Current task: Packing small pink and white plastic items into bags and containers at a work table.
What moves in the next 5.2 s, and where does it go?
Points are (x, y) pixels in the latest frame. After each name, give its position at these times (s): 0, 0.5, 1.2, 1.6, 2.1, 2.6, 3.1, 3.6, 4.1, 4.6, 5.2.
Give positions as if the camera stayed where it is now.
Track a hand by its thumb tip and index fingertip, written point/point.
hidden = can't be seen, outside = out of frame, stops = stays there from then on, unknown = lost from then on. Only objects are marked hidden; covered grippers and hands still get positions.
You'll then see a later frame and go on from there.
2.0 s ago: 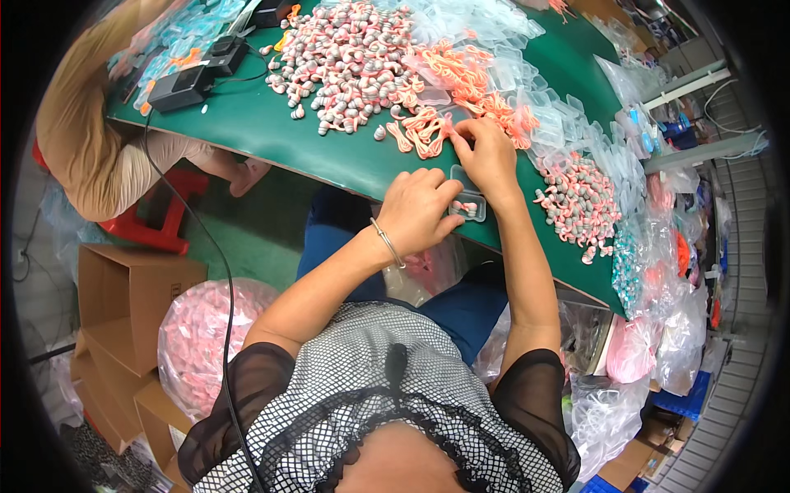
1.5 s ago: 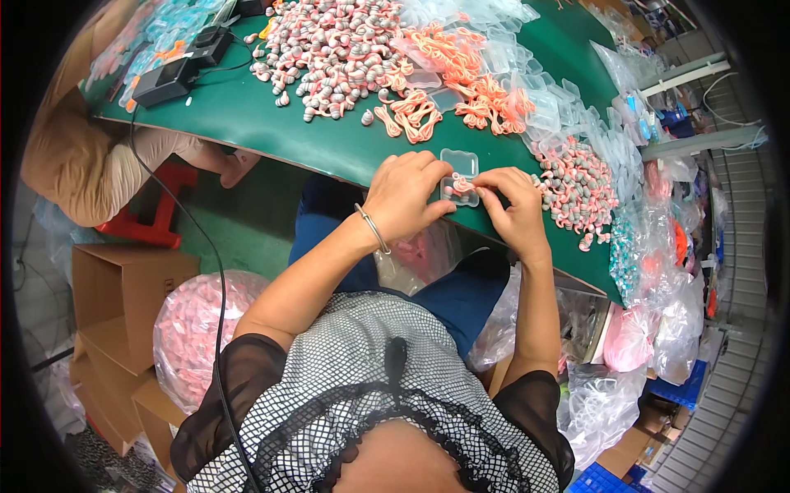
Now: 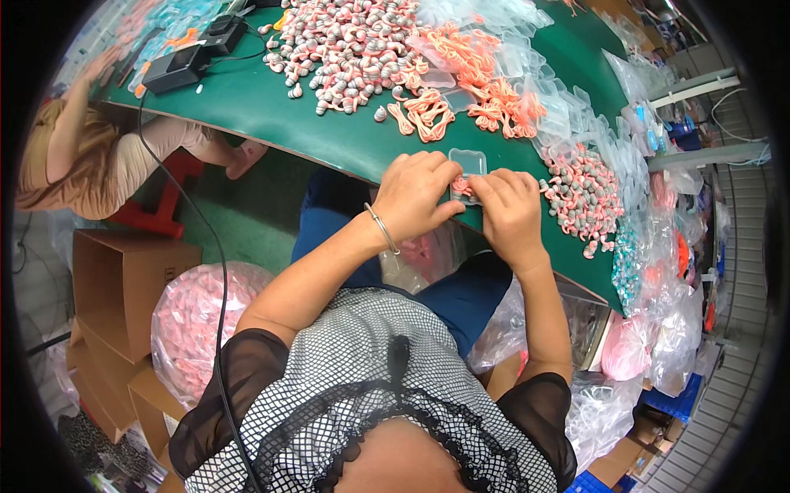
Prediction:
clear hinged plastic case: (467, 176) (468, 179) (468, 192) (464, 197) (466, 191) (454, 183) stops
coiled orange cord: hidden hidden hidden hidden hidden hidden (515, 145) (515, 145) (515, 145) (516, 145) (495, 185)
pink and grey earplug: (380, 113) (380, 113) (380, 113) (380, 113) (380, 113) (380, 113) (388, 126) (395, 139) (440, 165) (485, 194) (483, 194)
left hand: (458, 208)/(455, 176) (457, 208)/(457, 176) (458, 203)/(452, 167) (455, 204)/(455, 168) (455, 200)/(456, 179) (423, 168)/(428, 154) (385, 125)/(385, 116) (389, 143)/(387, 136) (482, 191)/(481, 182) (476, 204)/(486, 176) (472, 211)/(481, 178)
right hand: (481, 196)/(474, 179) (483, 168)/(479, 147) (492, 187)/(494, 178) (474, 213)/(480, 199) (473, 198)/(477, 181) (553, 144)/(556, 134) (489, 208)/(490, 199) (541, 185)/(544, 178) (501, 203)/(498, 193) (522, 167)/(522, 154) (503, 190)/(509, 183)

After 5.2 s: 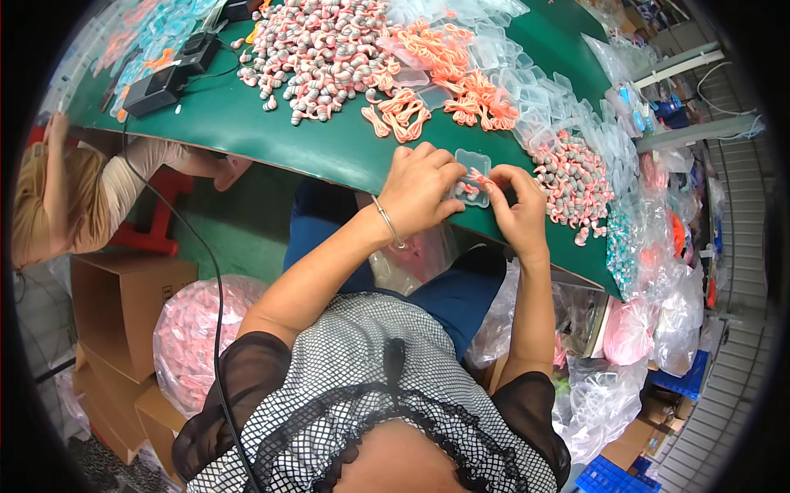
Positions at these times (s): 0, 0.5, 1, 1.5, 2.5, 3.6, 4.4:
clear hinged plastic case: (472, 179) (475, 181) (474, 189) (476, 192) (453, 190) (453, 190) hidden
clear hinged plastic case: hidden hidden hidden hidden (509, 172) (499, 195) (499, 195)
coiled orange cord: (478, 180) (475, 187) (474, 189) (468, 188) (455, 186) (455, 186) hidden
left hand: (457, 208)/(463, 174) (455, 208)/(466, 174) (458, 206)/(470, 154) (463, 199)/(467, 178) (343, 114)/(343, 96) (400, 129)/(410, 126) (491, 177)/(493, 172)
right hand: (487, 185)/(492, 177) (489, 185)/(490, 173) (491, 190)/(498, 177) (477, 204)/(483, 186) (509, 179)/(518, 164) (548, 199)/(540, 189) (545, 195)/(547, 189)

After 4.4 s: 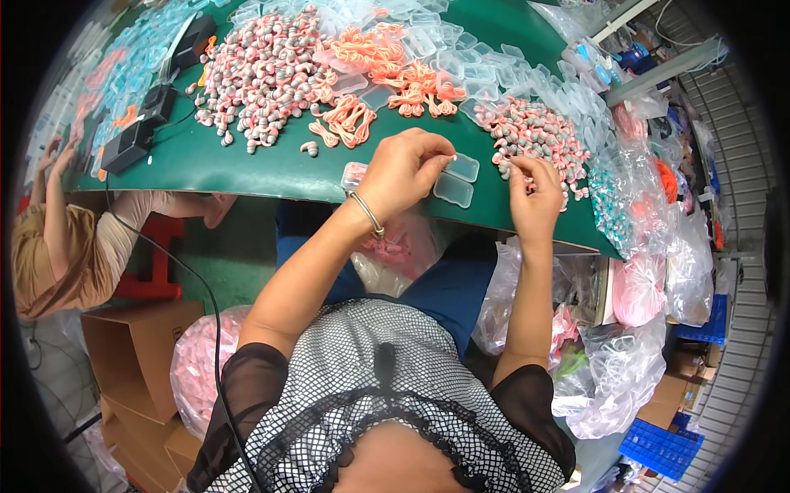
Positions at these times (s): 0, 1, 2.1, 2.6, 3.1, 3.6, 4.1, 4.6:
clear hinged plastic case: (457, 180) (457, 180) (439, 176) (440, 174) (443, 177) (444, 182) stops
coiled orange cord: hidden hidden (468, 148) (438, 185) stops
pink and grey earplug: (507, 165) hidden (442, 189) hidden hidden hidden hidden hidden
left hand: (447, 161)/(449, 156) (444, 192)/(448, 185) (430, 208)/(430, 172) (428, 206)/(428, 170) (433, 204)/(426, 162) (429, 205)/(421, 175) (429, 209)/(420, 186) (428, 207)/(423, 179)
right hand: (510, 167)/(511, 161) (459, 198)/(464, 190) (472, 150)/(475, 140) (455, 185)/(451, 178) (459, 169)/(461, 153) (463, 175)/(466, 166) (462, 172)/(465, 165) (461, 192)/(462, 183)

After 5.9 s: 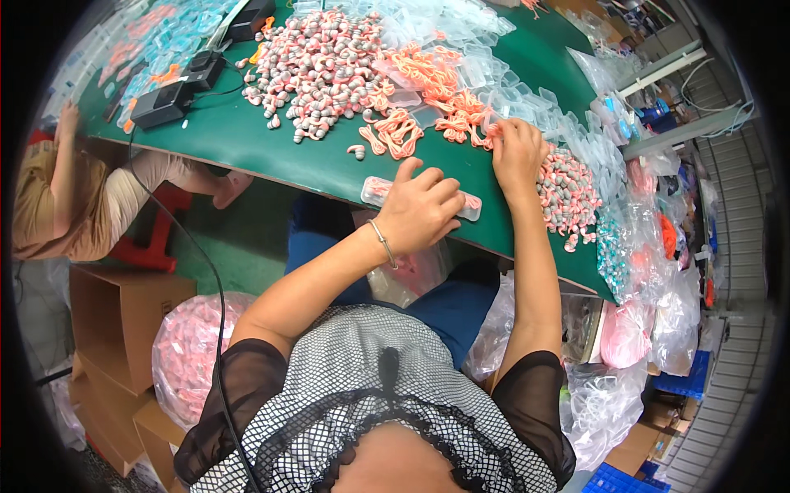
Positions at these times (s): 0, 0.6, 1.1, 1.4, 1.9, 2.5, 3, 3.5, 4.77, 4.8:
coiled orange cord: (492, 131) (482, 197) (479, 188) (481, 188) (481, 188) (481, 190) hidden hidden (481, 184) (480, 184)
left hand: (452, 225)/(458, 202) (353, 156)/(352, 140) (366, 157)/(372, 146) (364, 154)/(365, 147) (417, 157)/(419, 147) (472, 185)/(474, 178) (476, 178)/(476, 171) (477, 182)/(477, 171) (471, 185)/(483, 155) (470, 185)/(482, 155)
right hand: (496, 136)/(499, 123) (493, 200)/(493, 193) (490, 196)/(489, 183) (522, 165)/(528, 163) (519, 180)/(525, 178) (491, 200)/(493, 194) (493, 180)/(496, 172) (493, 186)/(492, 177) (494, 176)/(498, 163) (494, 180)/(497, 167)

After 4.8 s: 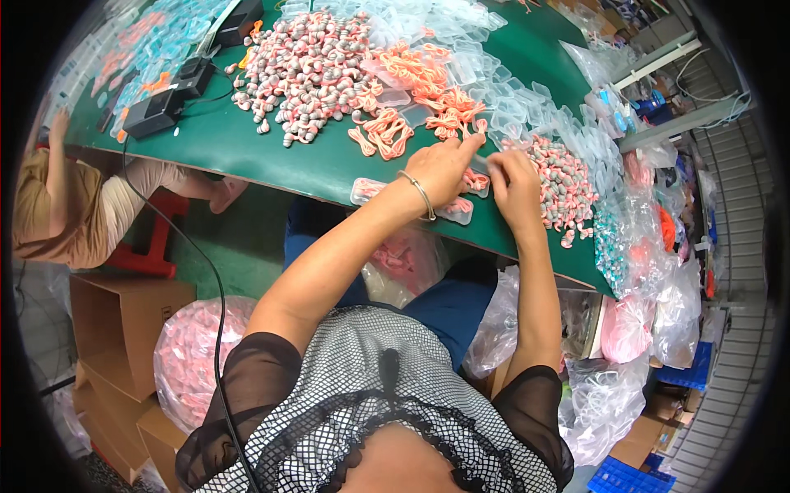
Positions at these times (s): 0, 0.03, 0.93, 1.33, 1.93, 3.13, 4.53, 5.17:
clear hinged plastic case: (476, 176) (477, 176) (479, 178) (469, 179) (408, 173) hidden hidden hidden
coiled orange cord: (475, 181) (474, 181) (471, 179) (470, 178) (410, 171) hidden hidden hidden
left hand: (464, 183)/(475, 152) (463, 183)/(475, 152) (460, 181)/(462, 170) (450, 182)/(463, 159) (391, 193)/(404, 157) (406, 249)/(407, 251) (372, 181)/(375, 168) (358, 153)/(359, 141)
right hand: (488, 173)/(491, 159) (488, 176)/(491, 164) (477, 187)/(481, 170) (504, 154)/(511, 140) (509, 154)/(512, 141) (408, 243)/(390, 245) (494, 210)/(501, 192) (472, 195)/(481, 174)

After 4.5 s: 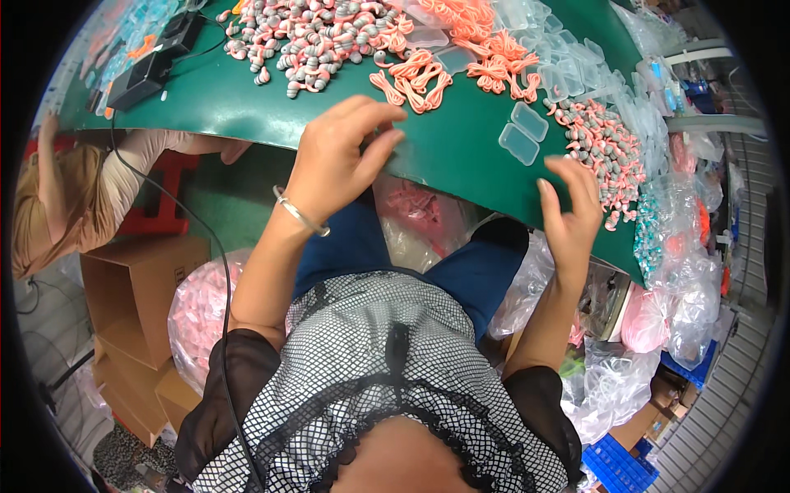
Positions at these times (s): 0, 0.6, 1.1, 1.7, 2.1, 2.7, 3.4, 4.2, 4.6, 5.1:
clear hinged plastic case: (523, 133) (522, 150) (484, 151) (487, 149) (487, 149) (487, 149) (482, 150) (482, 149) (483, 151) (482, 166)
coiled orange cord: hidden hidden hidden (532, 85) (532, 85) (532, 85) (535, 116) (476, 157) (480, 158) (481, 163)
pink and grey earplug: hidden hidden hidden (551, 106) (545, 121) (517, 138) (478, 163) hidden hidden hidden
pink and grey earplug: hidden hidden hidden hidden (359, 78) (412, 115) (465, 159) hidden hidden hidden
left hand: (399, 138)/(403, 123) (382, 102)/(383, 88) (376, 59)/(382, 54) (356, 82)/(352, 75) (353, 78)/(350, 68) (467, 164)/(467, 150) (466, 182)/(470, 142) (468, 179)/(474, 140) stops
right hand: (541, 181)/(551, 161) (517, 160)/(530, 138) (479, 176)/(481, 160) (557, 118)/(561, 112) (555, 124)/(558, 118) (490, 163)/(489, 156) (540, 131)/(543, 119) (499, 164)/(494, 150) (503, 158)/(500, 141) (493, 181)/(499, 156)

